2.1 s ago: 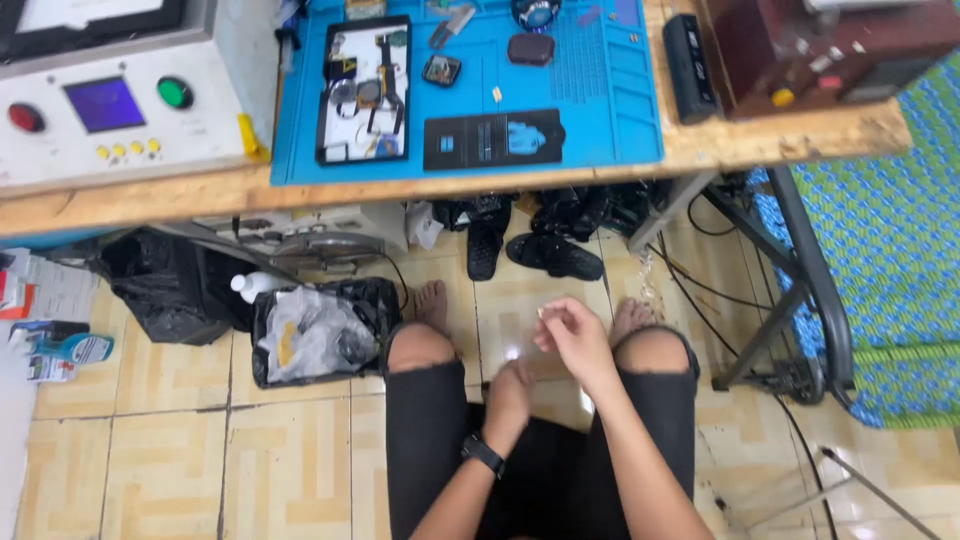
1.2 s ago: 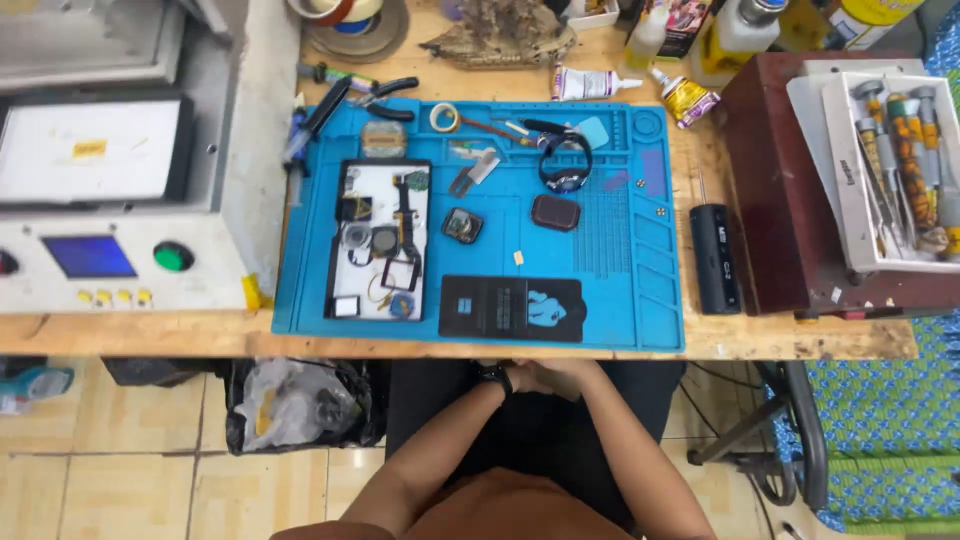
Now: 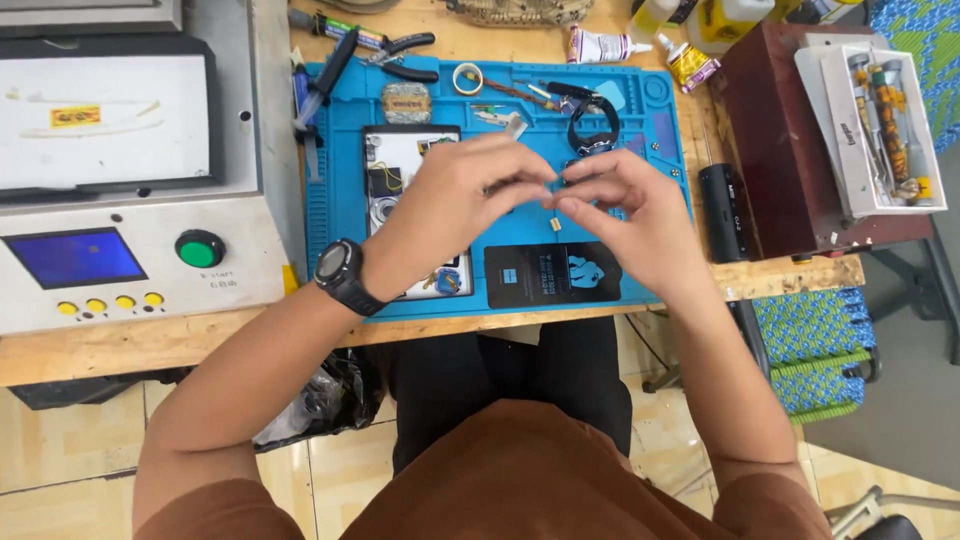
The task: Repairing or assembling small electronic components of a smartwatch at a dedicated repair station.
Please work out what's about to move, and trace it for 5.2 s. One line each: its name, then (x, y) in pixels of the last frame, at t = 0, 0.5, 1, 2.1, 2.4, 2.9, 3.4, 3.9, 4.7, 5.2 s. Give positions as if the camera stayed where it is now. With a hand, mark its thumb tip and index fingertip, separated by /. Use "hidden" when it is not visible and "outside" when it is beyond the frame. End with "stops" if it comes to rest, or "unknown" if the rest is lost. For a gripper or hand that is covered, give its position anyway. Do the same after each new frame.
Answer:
black screen protector card: (552, 274) (540, 274) (625, 233) (649, 203) stops
single-edge razor blade: (514, 126) (514, 126) (514, 126) (573, 194) (595, 220) (567, 250) (555, 253) (550, 249) (556, 247) hidden
small cream-yellow pad: (549, 198) (518, 154) (534, 156) (548, 261) (546, 257) (543, 250) (545, 251) (545, 249) hidden hidden
left hand: (544, 188)/(552, 185) (515, 159)/(532, 141) (523, 158)/(546, 143) (548, 270)/(550, 265) (545, 266)/(540, 264) (532, 252)/(553, 226) (523, 238)/(559, 221) (525, 241)/(560, 218) (534, 230)/(566, 208) (550, 230)/(571, 204)
right hand: (558, 209)/(564, 179) (551, 289)/(556, 242) (636, 235)/(652, 194) (514, 122)/(521, 126) (598, 224)/(590, 201) (571, 258)/(573, 250) (563, 256)/(563, 251) (563, 256)/(558, 250) (566, 256)/(568, 249) (569, 258)/(570, 255)

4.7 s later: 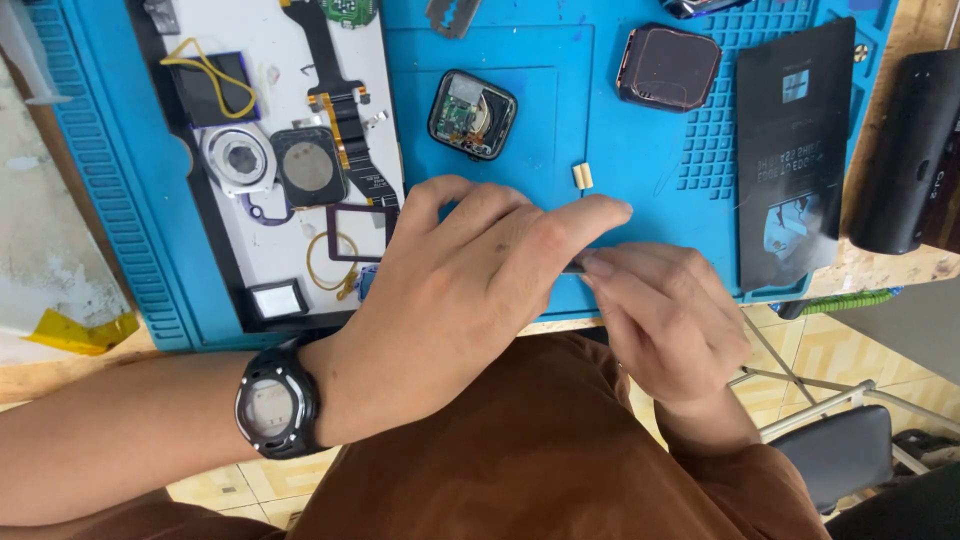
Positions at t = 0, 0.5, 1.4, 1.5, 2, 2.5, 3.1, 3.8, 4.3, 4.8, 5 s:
left hand: (538, 222)/(610, 206) (570, 227)/(623, 194) (564, 229)/(619, 199) (562, 228)/(616, 197) (549, 223)/(612, 198) (531, 217)/(610, 199) (514, 217)/(602, 199) (522, 216)/(602, 200) (511, 220)/(600, 209) (479, 242)/(559, 236) (483, 227)/(553, 226)
right hand: (593, 277)/(599, 269) (599, 267)/(601, 271) (609, 255)/(594, 266) (604, 254)/(596, 266) (596, 257)/(594, 270) (595, 263)/(591, 272) (589, 268)/(579, 269) (594, 269)/(575, 267) (588, 262)/(575, 266) stops

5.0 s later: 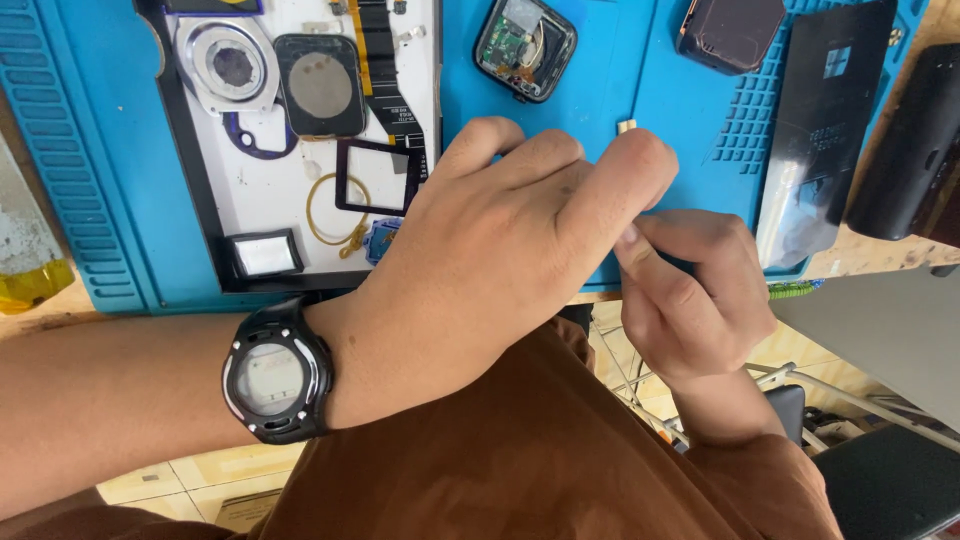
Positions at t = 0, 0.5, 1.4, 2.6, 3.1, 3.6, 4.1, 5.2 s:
left hand: (530, 178)/(630, 176) (528, 187)/(627, 169) (539, 180)/(630, 172) (521, 189)/(628, 170) (509, 191)/(618, 180) (517, 185)/(617, 184) (509, 197)/(610, 187) (525, 207)/(622, 200)

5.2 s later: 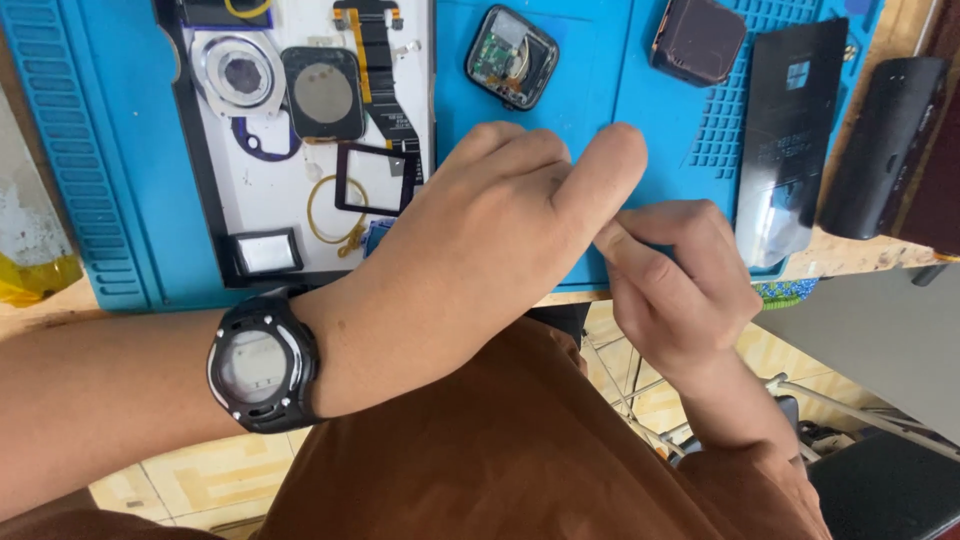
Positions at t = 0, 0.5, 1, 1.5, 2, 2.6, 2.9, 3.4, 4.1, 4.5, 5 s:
single-edge razor blade: hidden hidden hidden hidden hidden (581, 210) (651, 209) (723, 228) (857, 286) (853, 290) (794, 263)
thin cream-yellow sliver: hidden hidden hidden hidden hidden (567, 221) (650, 218) (693, 262) hidden hidden hidden
left hand: (509, 215)/(594, 204) (490, 210)/(575, 215) (521, 212)/(561, 223) (528, 202)/(556, 225) (525, 201)/(550, 223) (467, 214)/(596, 183) (574, 230)/(572, 194) (595, 236)/(575, 224) (708, 316)/(702, 311) (681, 412)/(673, 397) (154, 318)/(138, 314)
right hand: (616, 229)/(598, 234) (613, 220)/(606, 225) (608, 220)/(605, 233) (607, 221)/(606, 239) (600, 220)/(591, 224) (606, 213)/(602, 215) (673, 215)/(678, 208) (743, 239)/(745, 228) (864, 293)/(891, 276) (856, 303)/(876, 280) (810, 286)/(825, 258)

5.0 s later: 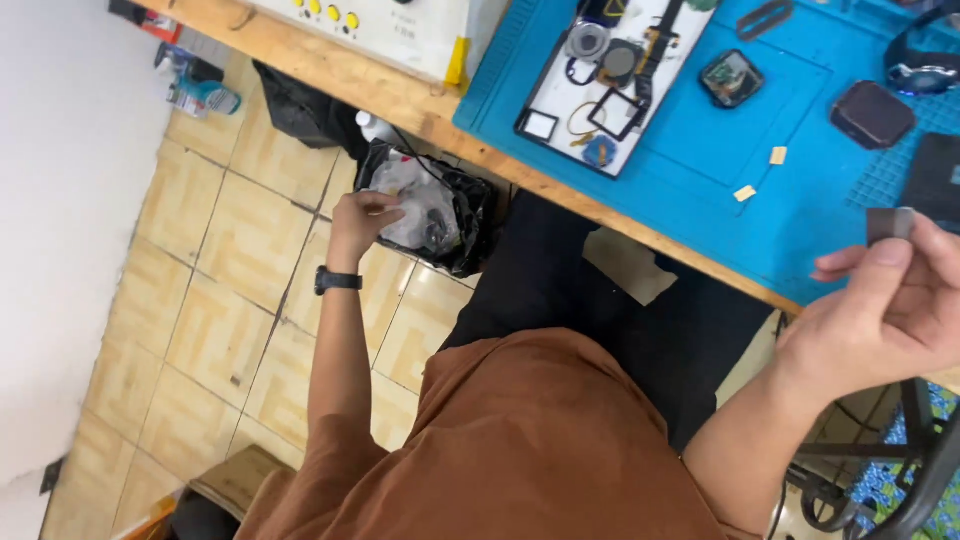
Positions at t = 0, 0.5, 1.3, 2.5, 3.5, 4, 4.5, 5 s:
single-edge razor blade: (888, 226) (923, 254) (909, 252) (741, 182) (738, 190) (742, 189) (746, 187) (750, 186)
small cream-yellow pad: (744, 193) (744, 193) hidden (722, 208) hidden hidden hidden hidden
left hand: (404, 212)/(399, 205) (559, 251)/(559, 239) (735, 219)/(758, 217) (718, 197)/(747, 168) (720, 193)/(757, 161) (735, 187)/(769, 156) (741, 176)/(756, 157) (747, 163)/(768, 142)
right hand: (902, 253)/(915, 224) (950, 272)/(955, 258) (934, 259)/(932, 250) (766, 192)/(751, 181) (760, 199)/(748, 183) (761, 193)/(750, 189) (751, 201)/(752, 192) (756, 205)/(758, 190)

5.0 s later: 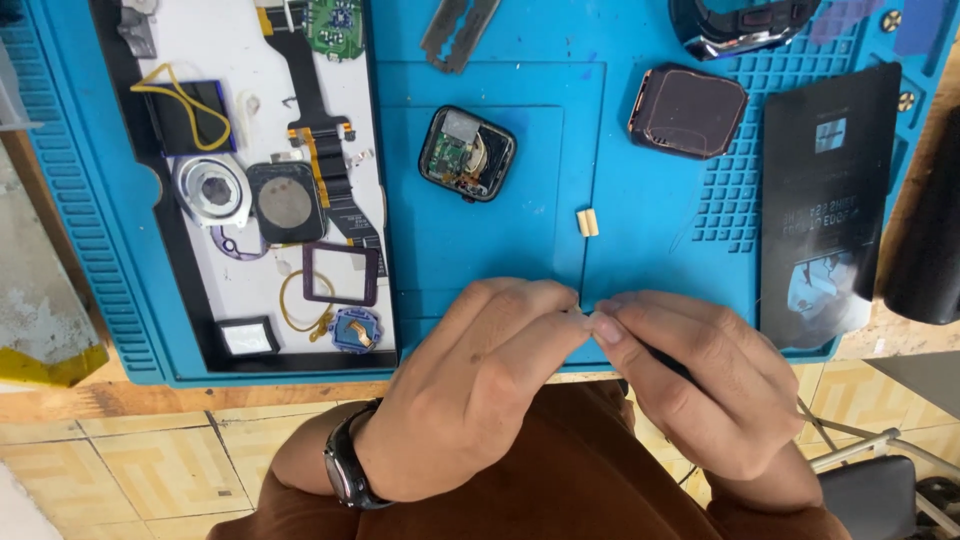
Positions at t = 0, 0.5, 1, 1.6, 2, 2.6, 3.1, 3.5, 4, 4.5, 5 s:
single-edge razor blade: (585, 316) (571, 318) (566, 321) (567, 319) (577, 319) (587, 313) (585, 316) (584, 319) (569, 320) stops
left hand: (564, 341)/(580, 316) (570, 330)/(568, 311) (563, 330)/(555, 315) (564, 329)/(557, 314) (562, 330)/(558, 309) (564, 336)/(570, 306) (558, 335)/(570, 307) (556, 334)/(568, 310) (575, 367)/(559, 301) (540, 328)/(559, 299) (552, 319)/(551, 319)
right hand: (602, 352)/(596, 323) (612, 358)/(589, 324) (603, 346)/(584, 328) (613, 362)/(586, 328) (604, 343)/(600, 319) (609, 326)/(600, 317) (609, 325)/(595, 317) (604, 351)/(599, 318) (607, 355)/(585, 322) (599, 344)/(579, 325) (615, 323)/(596, 322)

